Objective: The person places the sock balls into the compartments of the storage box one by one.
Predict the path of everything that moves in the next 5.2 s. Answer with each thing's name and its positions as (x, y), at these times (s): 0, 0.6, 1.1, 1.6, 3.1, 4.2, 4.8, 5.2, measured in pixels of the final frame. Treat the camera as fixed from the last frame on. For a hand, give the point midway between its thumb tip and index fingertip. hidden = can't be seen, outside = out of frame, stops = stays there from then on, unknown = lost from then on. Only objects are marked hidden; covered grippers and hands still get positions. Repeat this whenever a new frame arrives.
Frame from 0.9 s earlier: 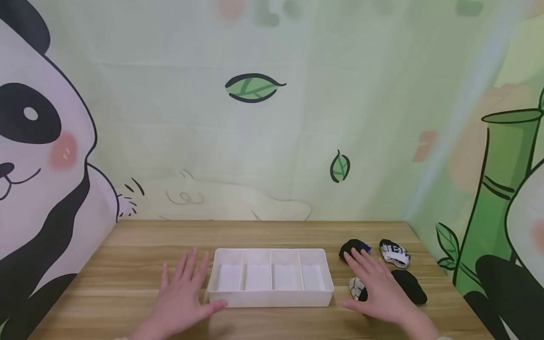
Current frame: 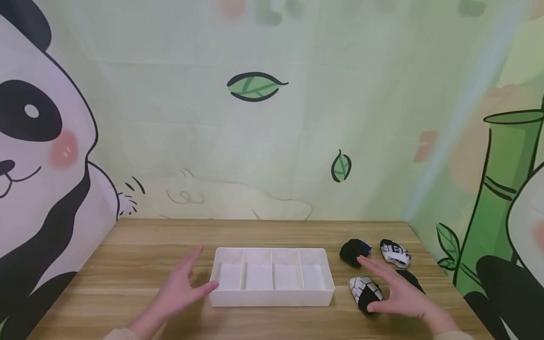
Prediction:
black and white grid-patterned sock ball: (366, 294) (366, 294) (366, 294) (368, 294) (362, 281) (337, 258) (322, 263) (320, 265)
right hand: (352, 273) (352, 275) (351, 280) (348, 282) (343, 270) (321, 250) (309, 255) (306, 256)

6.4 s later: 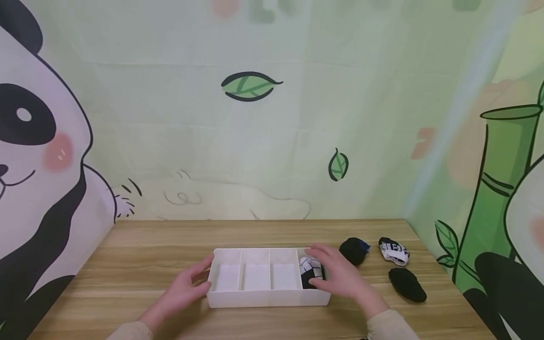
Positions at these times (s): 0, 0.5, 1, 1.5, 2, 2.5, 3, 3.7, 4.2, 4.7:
right hand: (302, 258) (310, 256) (318, 256) (335, 256) (357, 254) (372, 257) (380, 261) (385, 267) stops

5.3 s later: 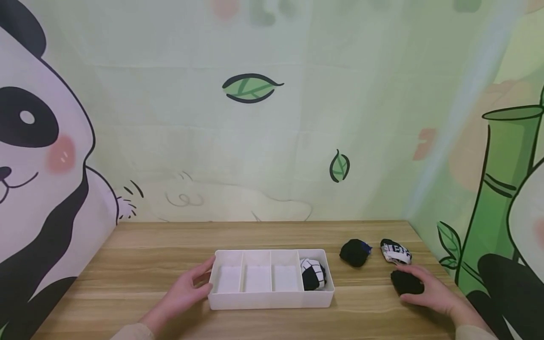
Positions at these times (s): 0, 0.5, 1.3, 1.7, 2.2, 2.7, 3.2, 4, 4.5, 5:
plain black sock ball: (408, 284) (407, 284) (393, 279) (386, 275) (376, 269) (364, 264) (347, 260) (319, 264) (303, 265) (291, 264)
right hand: (385, 274) (384, 273) (372, 268) (366, 265) (356, 261) (345, 256) (330, 252) (306, 257) (290, 258) (280, 257)

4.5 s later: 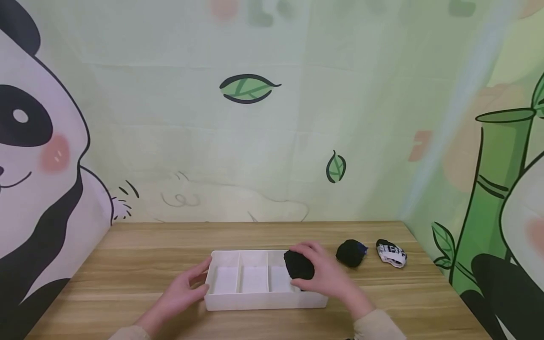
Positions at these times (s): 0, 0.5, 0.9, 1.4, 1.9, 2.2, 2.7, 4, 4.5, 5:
plain black sock ball: (299, 265) (288, 264) (284, 266) (281, 269) (281, 275) stops
right hand: (287, 258) (277, 257) (274, 258) (271, 258) (272, 257) (278, 254) (291, 251) (329, 240) (336, 238) (337, 239)

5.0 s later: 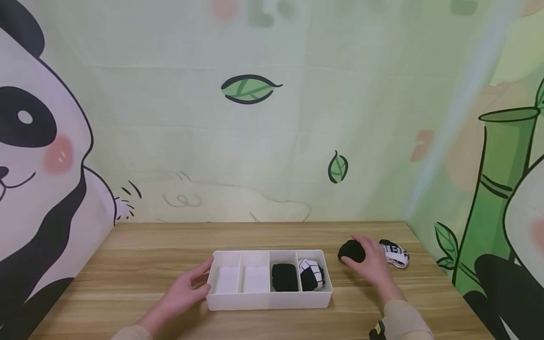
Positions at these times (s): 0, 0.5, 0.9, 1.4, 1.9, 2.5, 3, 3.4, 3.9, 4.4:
black sock ball with blue trim: (352, 252) (351, 252) (351, 252) (350, 252) (350, 253) (350, 253) (349, 249) (346, 245) (336, 242) (321, 243)
right hand: (339, 239) (337, 240) (337, 242) (339, 243) (338, 243) (339, 244) (338, 239) (334, 235) (324, 233) (309, 235)

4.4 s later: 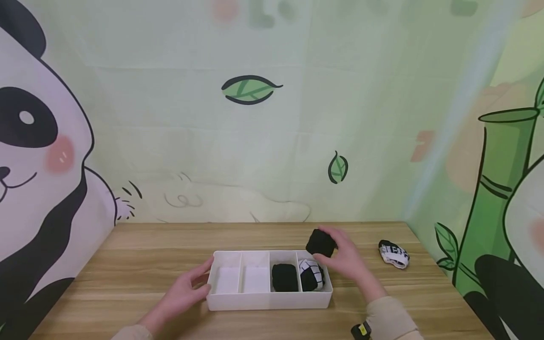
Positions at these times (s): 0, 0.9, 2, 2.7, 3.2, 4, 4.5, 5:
black sock ball with blue trim: (321, 244) (293, 254) (259, 268) (254, 273) (253, 274) (255, 279) stops
right hand: (309, 235) (285, 246) (251, 260) (247, 264) (246, 264) (252, 263) (265, 258) (280, 255)

